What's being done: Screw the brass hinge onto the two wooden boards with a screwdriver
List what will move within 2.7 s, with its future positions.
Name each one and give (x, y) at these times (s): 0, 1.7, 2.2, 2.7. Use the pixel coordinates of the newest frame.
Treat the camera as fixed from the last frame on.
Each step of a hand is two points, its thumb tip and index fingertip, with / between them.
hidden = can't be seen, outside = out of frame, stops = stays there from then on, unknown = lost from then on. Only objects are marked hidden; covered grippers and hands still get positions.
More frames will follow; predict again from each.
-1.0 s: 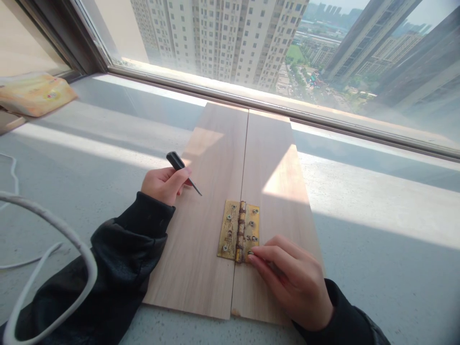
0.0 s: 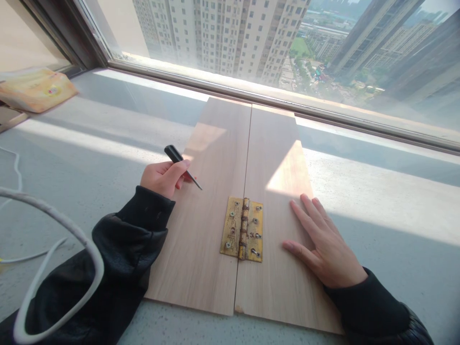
black-handled screwdriver: (181, 165) (151, 152) (157, 155) (164, 158)
left hand: (189, 161)/(181, 184) (159, 150)/(160, 163) unknown

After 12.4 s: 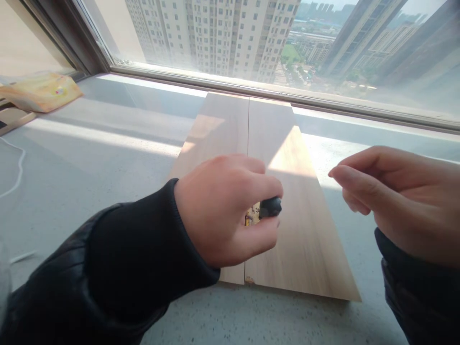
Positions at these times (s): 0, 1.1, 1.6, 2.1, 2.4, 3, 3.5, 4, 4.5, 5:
black-handled screwdriver: (269, 208) (273, 236) (264, 232) (255, 229) (269, 231) (274, 245) hidden hidden hidden hidden
left hand: (281, 220)/(278, 215) (295, 236)/(238, 238) unknown

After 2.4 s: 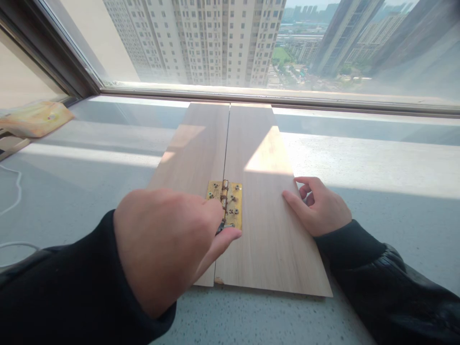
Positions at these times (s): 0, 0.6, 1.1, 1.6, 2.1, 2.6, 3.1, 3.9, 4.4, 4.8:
black-handled screwdriver: (220, 228) (224, 242) hidden hidden hidden hidden (235, 273) hidden hidden hidden
left hand: (228, 223)/(193, 239) (233, 230)/(212, 230) (230, 230)/(203, 238) (230, 234)/(211, 234) (223, 228)/(221, 243) (221, 218)/(199, 239) (219, 236)/(224, 246) (221, 228)/(209, 248) (246, 244)/(212, 230) (226, 229)/(218, 244)

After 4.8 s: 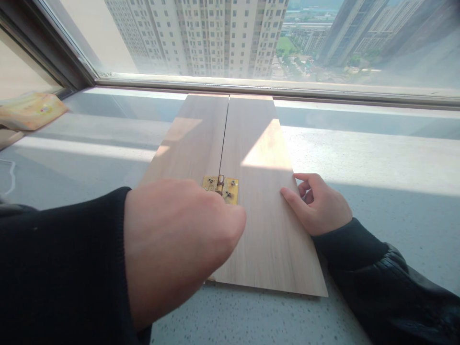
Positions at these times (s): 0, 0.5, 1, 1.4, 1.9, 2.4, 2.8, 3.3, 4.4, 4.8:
left hand: (216, 226)/(206, 242) (224, 225)/(208, 214) (210, 226)/(201, 249) (231, 238)/(196, 233) (215, 229)/(211, 249) (222, 229)/(192, 246) (206, 226)/(200, 247) (221, 221)/(188, 242) (238, 239)/(191, 245) (213, 231)/(193, 227)

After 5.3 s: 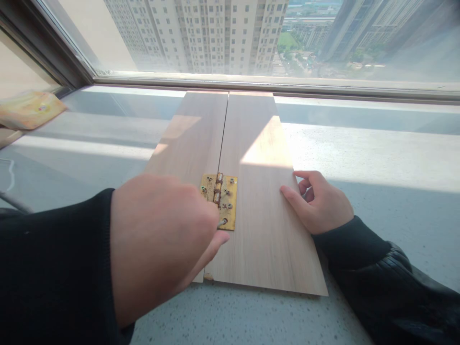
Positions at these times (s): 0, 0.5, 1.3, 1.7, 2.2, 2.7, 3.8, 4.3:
left hand: (218, 223)/(184, 239) (204, 222)/(191, 233) (206, 222)/(187, 231) (217, 218)/(197, 232) (222, 214)/(188, 228) (214, 223)/(207, 236) (215, 181)/(193, 182) (223, 178)/(201, 183)

